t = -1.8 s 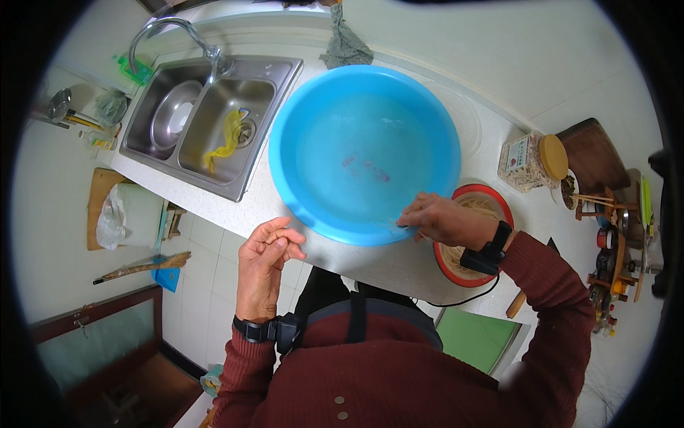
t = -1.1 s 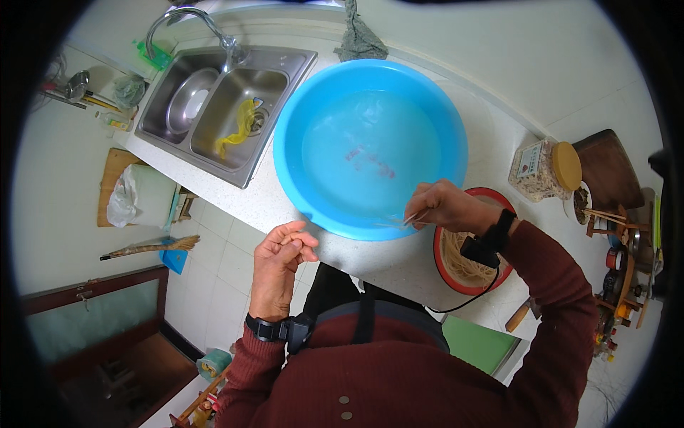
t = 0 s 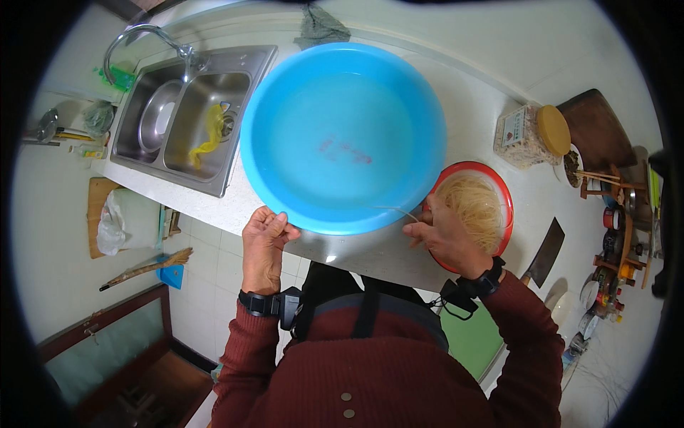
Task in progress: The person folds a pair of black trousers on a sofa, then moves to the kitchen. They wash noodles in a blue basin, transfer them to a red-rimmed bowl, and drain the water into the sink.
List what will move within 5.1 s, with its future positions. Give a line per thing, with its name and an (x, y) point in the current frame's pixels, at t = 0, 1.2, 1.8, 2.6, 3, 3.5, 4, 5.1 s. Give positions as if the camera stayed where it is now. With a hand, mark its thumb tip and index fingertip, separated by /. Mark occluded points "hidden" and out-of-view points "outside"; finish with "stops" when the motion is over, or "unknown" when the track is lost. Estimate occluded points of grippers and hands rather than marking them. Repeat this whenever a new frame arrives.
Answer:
left hand: (283, 212)/(280, 210) (294, 215)/(292, 207) (286, 214)/(281, 212) (283, 210)/(278, 209) (284, 209)/(280, 208) (287, 210)/(283, 206) (293, 212)/(291, 205) (304, 219)/(302, 205)
right hand: (411, 223)/(411, 214) (434, 208)/(422, 197) (426, 214)/(420, 206) (416, 209)/(422, 214) (419, 210)/(424, 217) (487, 217)/(481, 209) (426, 155)/(407, 144) (384, 165)/(366, 156)

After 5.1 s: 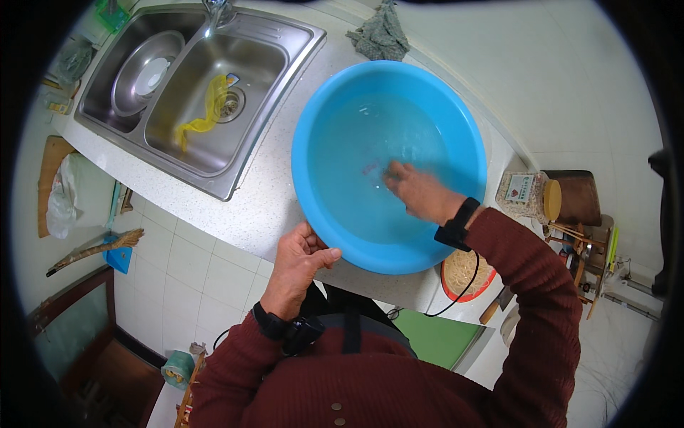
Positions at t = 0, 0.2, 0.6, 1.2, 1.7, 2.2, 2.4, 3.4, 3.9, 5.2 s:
left hand: (341, 250)/(336, 232) (340, 249)/(335, 233) (338, 248)/(334, 232) (333, 244)/(331, 229) (321, 238)/(317, 227) (322, 237)/(317, 231) (326, 239)/(320, 231) (323, 237)/(316, 228) (319, 235)/(308, 233) (312, 209)/(312, 179)
right hand: (407, 197)/(389, 182) (404, 213)/(385, 202) (427, 237)/(409, 232) (436, 260)/(432, 244) (466, 267)/(460, 261) (443, 205)/(429, 191) (421, 199)/(409, 185) (437, 232)/(447, 225) (467, 253)/(465, 249) (418, 245)/(424, 220)

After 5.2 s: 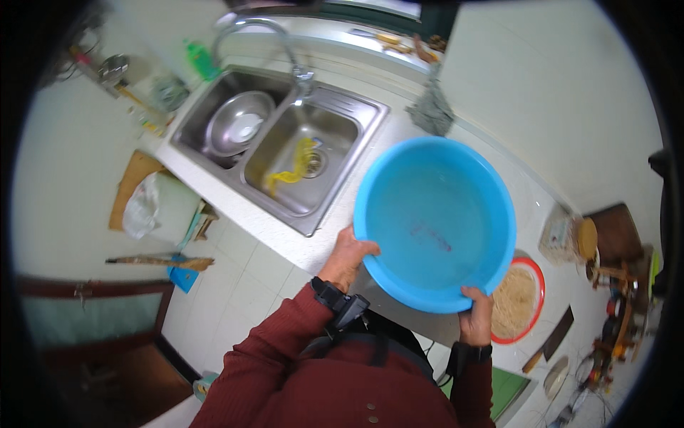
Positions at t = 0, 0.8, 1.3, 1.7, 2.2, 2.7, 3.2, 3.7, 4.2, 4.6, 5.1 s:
blue plastic basin: (435, 224) (299, 190) (202, 178) (189, 173) (185, 165) (180, 158) (173, 151) (171, 146) (172, 146) stops
left hand: (377, 249)/(378, 227) (248, 250)/(251, 228) (173, 227)/(177, 213) (158, 215)/(161, 205) (151, 198)/(155, 190) (144, 184)/(148, 176) (140, 175)/(143, 169) (138, 168)/(142, 160) (139, 165)/(143, 158) (141, 160)/(143, 155) (142, 156)/(145, 148)
right hand: (464, 289)/(472, 269) (357, 252)/(366, 230) (235, 210)/(244, 201) (223, 189)/(232, 185) (220, 180)/(229, 176) (215, 175)/(226, 173) (204, 164)/(215, 163) (204, 160)/(213, 159) stops

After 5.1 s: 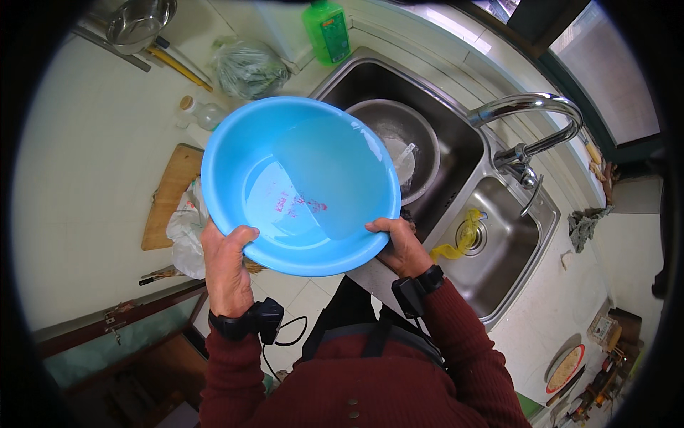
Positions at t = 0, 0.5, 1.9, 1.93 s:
blue plastic basin: (300, 186) (303, 183) (283, 167) (283, 167)
left hand: (250, 231)/(241, 197) (257, 226)/(247, 192) (243, 244)/(226, 203) (243, 245)/(225, 205)
right hand: (369, 226)/(364, 211) (369, 224)/(362, 215) (350, 223)/(343, 213) (353, 221)/(346, 211)

